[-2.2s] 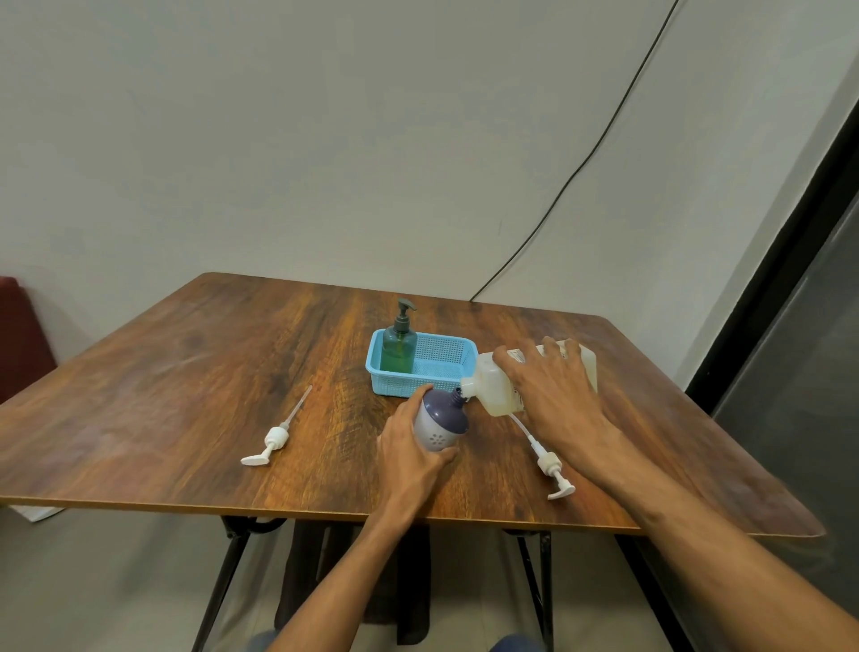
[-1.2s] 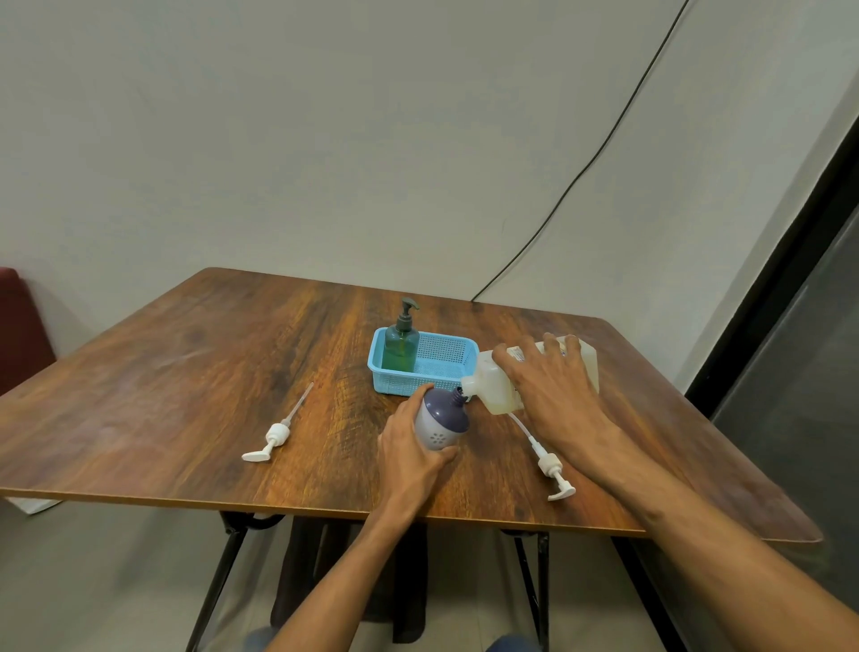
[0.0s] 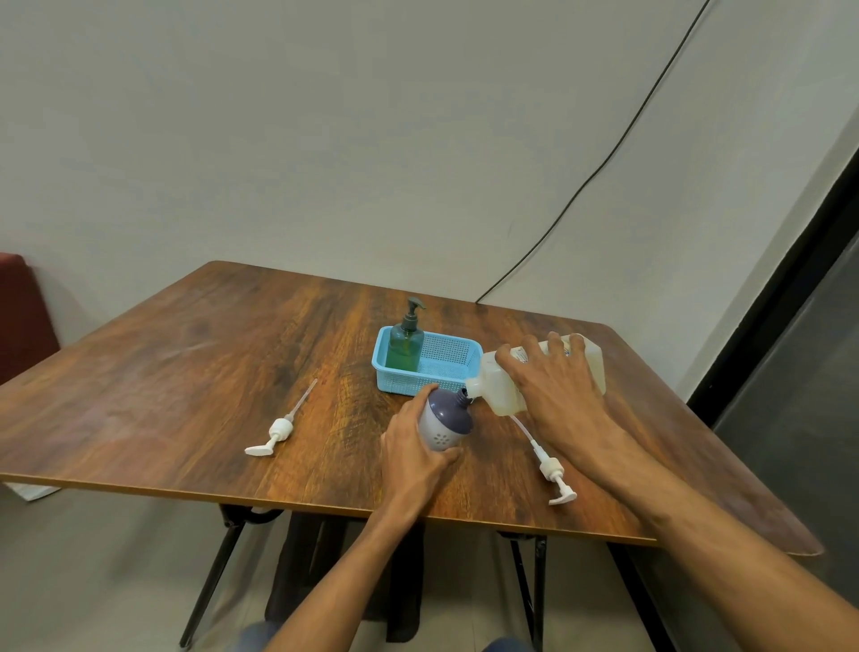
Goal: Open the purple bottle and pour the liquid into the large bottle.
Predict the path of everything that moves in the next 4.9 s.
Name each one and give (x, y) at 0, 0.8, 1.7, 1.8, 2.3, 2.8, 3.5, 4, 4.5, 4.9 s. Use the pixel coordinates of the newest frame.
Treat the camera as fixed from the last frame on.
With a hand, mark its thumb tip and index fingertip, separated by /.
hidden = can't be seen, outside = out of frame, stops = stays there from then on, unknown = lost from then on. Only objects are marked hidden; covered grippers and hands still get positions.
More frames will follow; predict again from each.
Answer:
purple bottle: (446, 419) (444, 418) (441, 419) (442, 419) (440, 418) (440, 419) (438, 419) (432, 417) (420, 419) (414, 424)
large translucent white bottle: (536, 376) (534, 369) (531, 365) (531, 364) (527, 361) (525, 358) (526, 359) (528, 385) (497, 408) (498, 418)
left hand: (468, 443)/(427, 386) (469, 441)/(427, 388) (469, 436)/(426, 389) (468, 439)/(427, 390) (464, 443)/(423, 388) (464, 445)/(421, 389) (461, 446)/(424, 391) (459, 445)/(421, 390) (452, 444)/(410, 392) (448, 444)/(403, 392)
right hand: (517, 400)/(502, 346) (518, 392)/(501, 342) (514, 388)/(497, 340) (513, 387)/(494, 339) (512, 386)/(492, 335) (508, 384)/(490, 335) (509, 382)/(491, 334) (513, 417)/(504, 355) (467, 425)/(502, 387) (466, 429)/(509, 393)

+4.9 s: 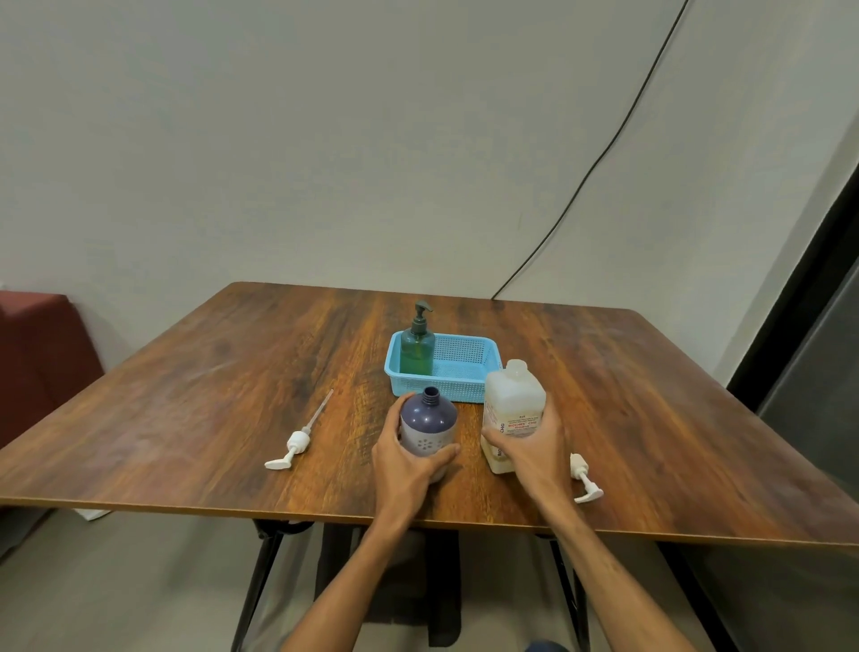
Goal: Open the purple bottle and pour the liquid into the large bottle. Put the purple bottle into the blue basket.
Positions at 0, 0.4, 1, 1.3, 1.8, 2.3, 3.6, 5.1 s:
white pump with short tube: (298, 441) (298, 441) (298, 441) (298, 441) (301, 426) (354, 341) (439, 366) (440, 385)
left hand: (461, 448)/(413, 398) (467, 450)/(410, 394) (357, 460)/(332, 418) (314, 460)/(294, 429) (314, 434)/(304, 415) (367, 347)/(355, 334) (442, 382)/(431, 367) (434, 391)/(441, 376)
right hand: (480, 431)/(523, 391) (478, 435)/(546, 388) (423, 470)/(475, 430) (389, 459)/(456, 411) (395, 448)/(449, 409) stops

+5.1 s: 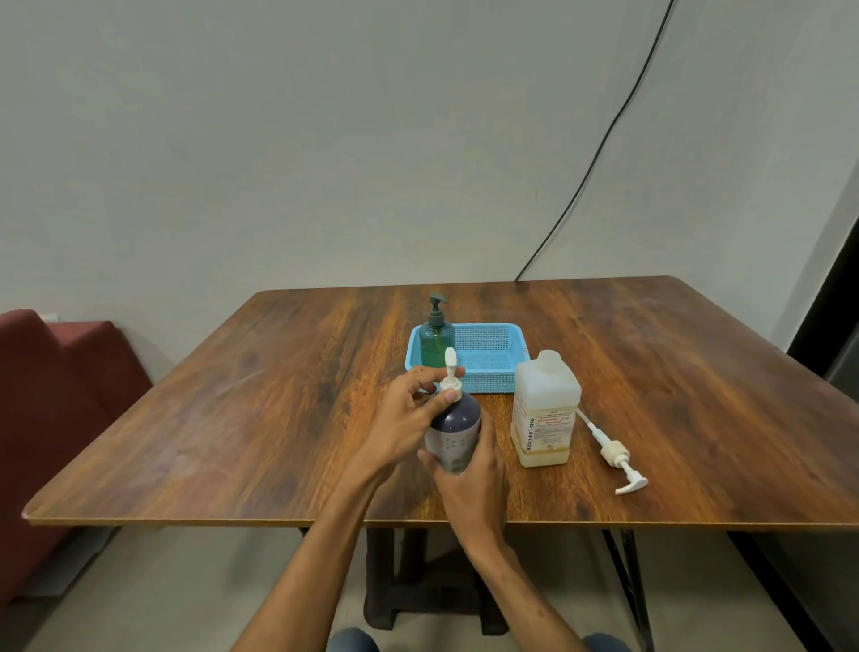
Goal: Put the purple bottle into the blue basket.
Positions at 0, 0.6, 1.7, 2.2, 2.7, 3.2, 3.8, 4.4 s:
left hand: (452, 388)/(458, 371) (456, 388)/(447, 373) (450, 393)/(453, 371) (452, 393)/(452, 371) (456, 395)/(451, 371) (455, 394)/(448, 372) (453, 395)/(449, 372) (420, 365)/(427, 348)
right hand: (417, 448)/(475, 404) (423, 450)/(475, 405) (427, 453)/(472, 404) (425, 451)/(471, 405) (423, 451)/(472, 404) (423, 449)/(470, 403) (423, 452)/(470, 402) (419, 429)/(462, 382)

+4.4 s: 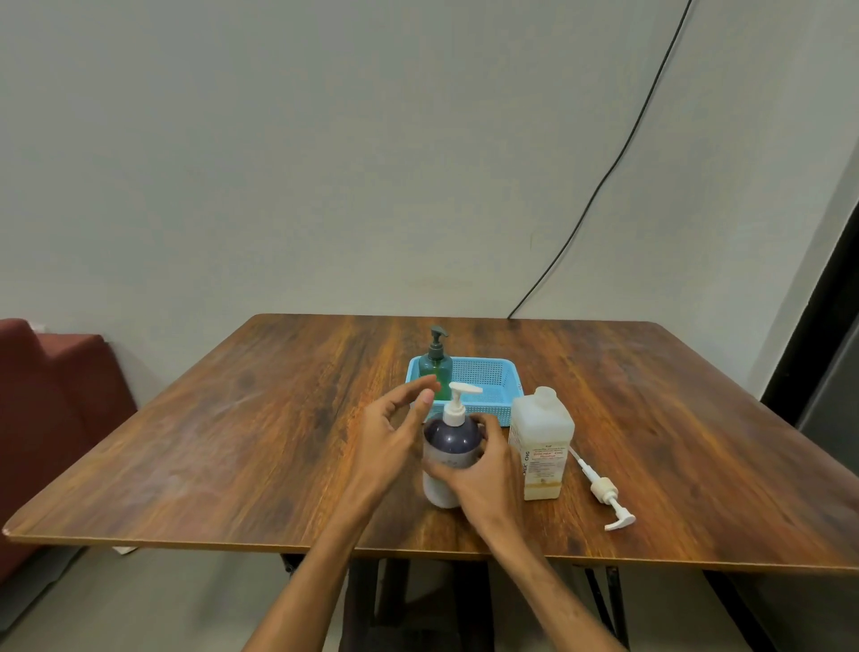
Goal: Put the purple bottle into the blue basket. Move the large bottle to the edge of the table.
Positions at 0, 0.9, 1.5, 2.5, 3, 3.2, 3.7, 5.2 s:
purple bottle: (451, 458) (496, 355) (490, 375) (483, 334) stops
white pump with short tube: (455, 413) (501, 317) (493, 345) (485, 307) stops
white pump with long tube: (603, 489) (603, 489) (603, 489) (603, 489) (603, 489) (603, 489) (603, 489) (663, 317)
blue plastic basket: (466, 391) (466, 391) (465, 391) (461, 347) stops
green pump bottle: (435, 371) (435, 371) (435, 371) (437, 331) stops
left hand: (426, 395)/(433, 378) (403, 343)/(405, 339) (410, 378)/(406, 370) (417, 341)/(414, 342) (420, 334)/(420, 338) (418, 331)/(412, 325) (452, 381)/(443, 361) (552, 450)/(523, 394)
right hand: (420, 457)/(463, 413) (486, 364)/(496, 328) (490, 386)/(494, 347) (507, 348)/(508, 348) (498, 343)/(504, 346) (511, 334)/(517, 328) (587, 381)/(582, 367) (664, 329)/(660, 305)

